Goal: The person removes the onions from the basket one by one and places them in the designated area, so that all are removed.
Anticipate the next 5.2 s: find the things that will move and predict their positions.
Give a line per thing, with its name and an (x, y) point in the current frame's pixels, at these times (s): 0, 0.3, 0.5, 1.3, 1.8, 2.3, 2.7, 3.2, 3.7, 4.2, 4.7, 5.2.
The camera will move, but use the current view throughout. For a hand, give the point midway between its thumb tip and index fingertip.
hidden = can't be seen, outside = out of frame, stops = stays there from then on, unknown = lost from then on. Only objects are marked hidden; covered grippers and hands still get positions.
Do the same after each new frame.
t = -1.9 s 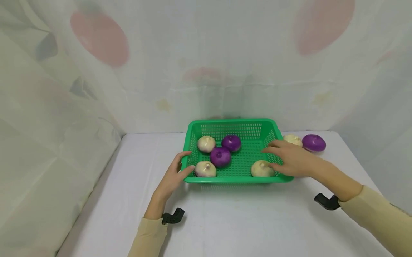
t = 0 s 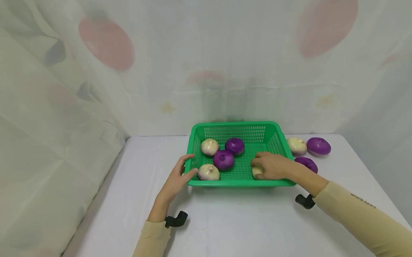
large white onion: (261, 172) (260, 170) (260, 166) (268, 158) (283, 154) (306, 152) (322, 148) (329, 151) (329, 160) (327, 165) stops
right hand: (250, 173) (249, 170) (250, 168) (257, 159) (272, 156) (297, 153) (312, 145) (319, 147) (319, 157) (318, 161) (321, 160) (323, 154)

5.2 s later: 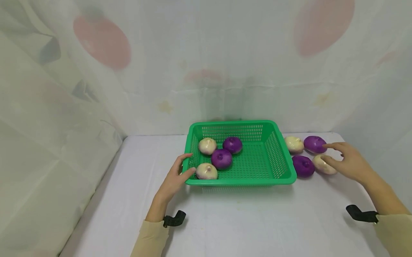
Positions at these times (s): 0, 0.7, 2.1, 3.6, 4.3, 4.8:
right hand: (320, 153) (305, 150) (282, 160) (279, 160) stops

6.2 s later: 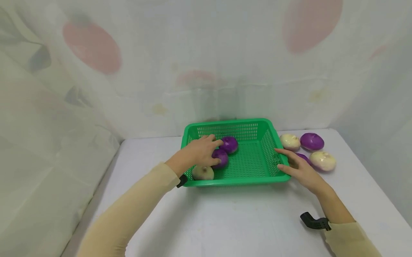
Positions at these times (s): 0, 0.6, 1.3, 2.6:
left hand: (217, 153) (220, 151) (223, 153) (233, 142)

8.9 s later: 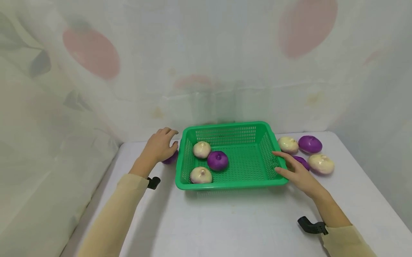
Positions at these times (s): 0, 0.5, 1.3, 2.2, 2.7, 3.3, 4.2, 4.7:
white onion with purple base: (201, 176) (201, 176) (201, 176) (201, 176) (201, 176) (203, 174) (201, 159) (190, 156)
left hand: (172, 138) (184, 138) (200, 162) (204, 171) (206, 176) (205, 176) (201, 161) (189, 157)

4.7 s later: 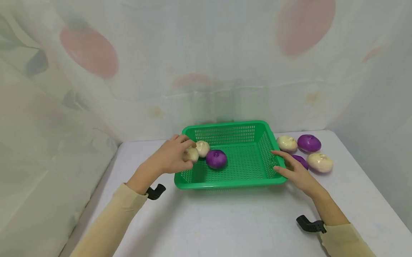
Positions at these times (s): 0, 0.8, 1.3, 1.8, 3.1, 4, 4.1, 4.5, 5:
white onion with purple base: (189, 155) (165, 150) (156, 150) (149, 151) (151, 157) stops
left hand: (187, 156) (160, 151) (153, 150) (147, 151) (149, 156) (149, 151) (149, 150) (154, 142) (169, 137)

